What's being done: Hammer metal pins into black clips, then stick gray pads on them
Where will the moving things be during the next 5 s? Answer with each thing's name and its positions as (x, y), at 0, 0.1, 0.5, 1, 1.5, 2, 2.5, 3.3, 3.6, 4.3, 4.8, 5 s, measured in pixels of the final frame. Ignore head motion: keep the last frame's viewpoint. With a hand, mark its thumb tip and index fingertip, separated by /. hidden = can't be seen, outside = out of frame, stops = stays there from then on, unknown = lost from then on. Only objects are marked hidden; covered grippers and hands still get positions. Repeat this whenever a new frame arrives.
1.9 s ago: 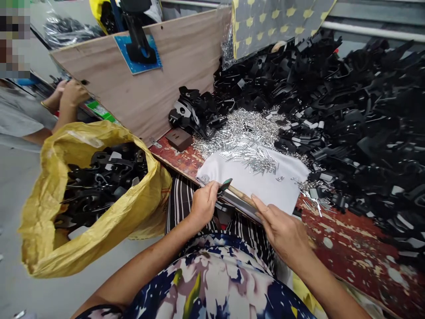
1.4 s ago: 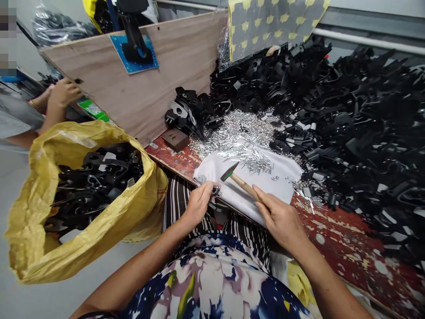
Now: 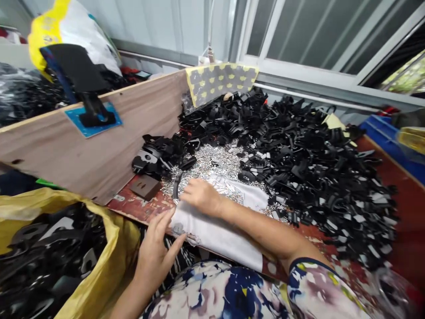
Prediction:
black plastic clip: (177, 186) (188, 205) (191, 217) (200, 209) (227, 215) (222, 216) (224, 216) (218, 210) (218, 212) (213, 212) (211, 214) (209, 217)
small black clip lever: hidden hidden hidden (259, 206) (227, 214) (220, 221) (222, 221) (217, 217) (215, 216) (206, 218) hidden hidden
left hand: (182, 231)/(175, 210) (190, 228)/(188, 212) (196, 229)/(192, 227) (203, 217)/(200, 220) (229, 219)/(231, 221) (221, 223)/(221, 226) (229, 229)/(226, 228) (222, 223)/(221, 231) (221, 220)/(217, 227) (208, 205)/(210, 214) (208, 209)/(207, 218) (205, 213)/(207, 218)
right hand: (182, 198)/(186, 200) (187, 221)/(189, 221) (275, 215)/(269, 210) (264, 208)/(256, 205) (233, 212)/(223, 209) (244, 218)/(237, 215) (244, 211)/(242, 213) (226, 224)/(219, 219) (244, 195)/(237, 194) (230, 207)/(227, 209) (213, 224)/(204, 228) (215, 219)/(211, 224)

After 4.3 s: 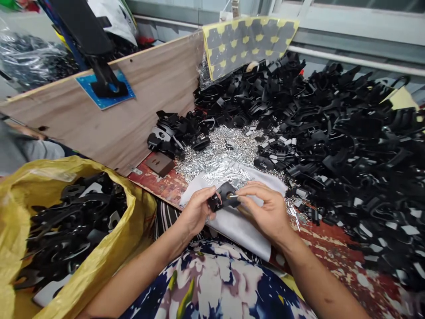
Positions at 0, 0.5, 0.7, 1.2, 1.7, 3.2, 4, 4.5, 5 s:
wooden-handled hammer: hidden hidden hidden (250, 211) (243, 222) (240, 206) stops
black plastic clip: (222, 196) (221, 198) (218, 200) (195, 216) (201, 220) hidden hidden hidden hidden
black plastic clip: hidden hidden hidden hidden hidden (202, 149) (247, 149) (219, 174) (234, 188)
left hand: (217, 188)/(219, 198) (218, 192)/(216, 201) (214, 197)/(216, 201) (193, 209)/(197, 214) (196, 208)/(203, 214) (203, 198)/(206, 200) (206, 200)/(207, 199) (212, 168)/(218, 171) (229, 197)/(224, 189)
right hand: (242, 194)/(239, 195) (222, 208)/(212, 210) (225, 203)/(219, 208) (251, 215)/(252, 215) (242, 225)/(228, 209) (203, 146)/(199, 141) (250, 144)/(247, 139) (230, 172)/(223, 168) (234, 186)/(233, 179)

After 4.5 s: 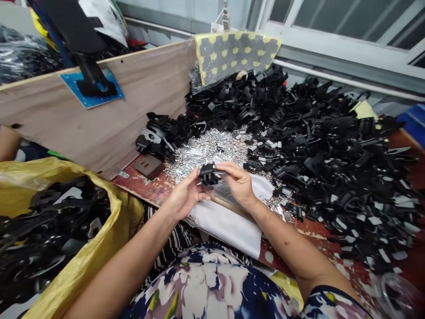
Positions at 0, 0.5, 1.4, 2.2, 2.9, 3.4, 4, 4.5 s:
black plastic clip: (209, 175) (224, 188) (220, 188) (220, 196) (216, 201) (243, 204) (221, 195) (235, 212)
small black clip lever: hidden hidden hidden hidden (300, 211) (244, 207) (219, 199) hidden
left hand: (202, 169)/(208, 172) (220, 197)/(214, 190) (213, 184)/(208, 180) (223, 207)/(220, 213) (216, 207)/(212, 219) (246, 211)/(245, 214) (220, 204)/(219, 206) (240, 227)/(233, 233)
right hand: (220, 173)/(213, 169) (224, 186)/(223, 179) (237, 197)/(226, 190) (267, 204)/(261, 196) (309, 209)/(301, 204) (248, 206)/(238, 199) (264, 193)/(263, 196) (241, 235)/(241, 220)

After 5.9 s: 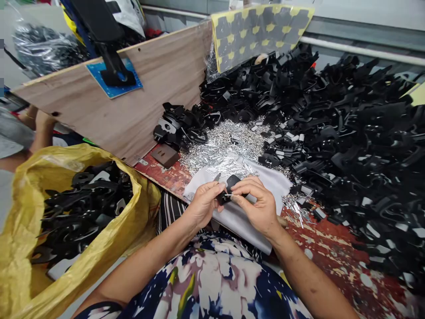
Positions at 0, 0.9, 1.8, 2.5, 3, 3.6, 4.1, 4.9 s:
wooden-handled hammer: (257, 205) (257, 205) (251, 217) (247, 205) stops
black plastic clip: (228, 190) (209, 198) (205, 210) (212, 208) hidden hidden hidden hidden
black plastic clip: hidden hidden hidden hidden hidden (215, 207) (233, 206) (239, 201)
left hand: (227, 184)/(227, 194) (208, 205)/(204, 192) (201, 202)/(208, 207) (205, 192)/(209, 190) (209, 194)/(210, 192) (209, 189)/(216, 193) (227, 201)/(229, 201) (244, 202)/(243, 204)
right hand: (232, 193)/(233, 196) (220, 199)/(219, 205) (255, 227)/(245, 207) (216, 218)/(212, 213) (196, 133)/(195, 129) (234, 204)/(225, 202) (297, 194)/(288, 184) (247, 197)/(237, 190)

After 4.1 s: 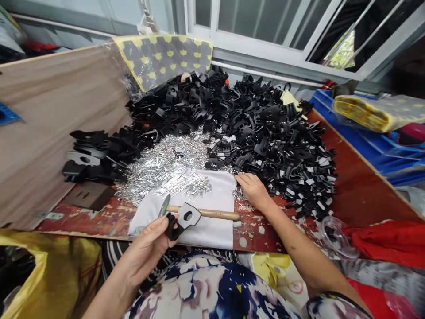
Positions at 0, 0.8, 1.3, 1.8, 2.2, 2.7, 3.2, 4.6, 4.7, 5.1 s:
black plastic clip: (182, 221) (184, 213) (172, 212) (160, 213) (169, 209) (170, 212) (180, 207) (160, 213) (158, 216) (156, 220)
small black clip lever: hidden (184, 209) (173, 216) (158, 216) (168, 212) (169, 216) (179, 210) hidden hidden hidden
left hand: (172, 219)/(178, 217) (185, 213)/(189, 214) (172, 218)/(176, 220) (160, 219)/(162, 221) (169, 213)/(169, 218) (169, 217)/(168, 223) (181, 208)/(181, 214) (154, 210)/(160, 219) (155, 211)/(162, 216) (154, 213)/(158, 220)
right hand: (241, 184)/(233, 178) (192, 206)/(180, 203) (188, 211)/(174, 209) (196, 170)/(194, 176) (202, 169)/(199, 172) (196, 170)/(194, 174) (197, 176)/(197, 177) (175, 215)/(172, 219) (164, 216)/(161, 222) (162, 225)/(152, 233)

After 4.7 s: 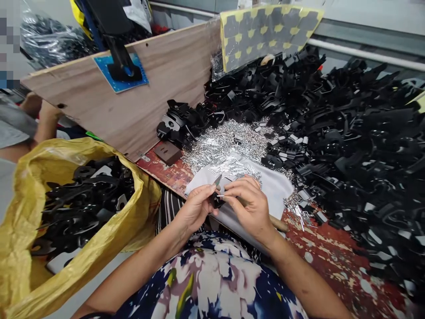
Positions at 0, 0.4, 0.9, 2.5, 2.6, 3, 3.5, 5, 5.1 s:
black plastic clip: (220, 192) (215, 195) (198, 209) hidden hidden hidden hidden hidden hidden
left hand: (219, 187)/(220, 193) (217, 188)/(215, 195) (200, 207)/(199, 199) unknown
right hand: (227, 195)/(223, 199) (219, 201)/(210, 204) (236, 203)/(235, 202) (236, 194)/(237, 196) (226, 182)/(225, 184) (201, 139)/(198, 140) unknown

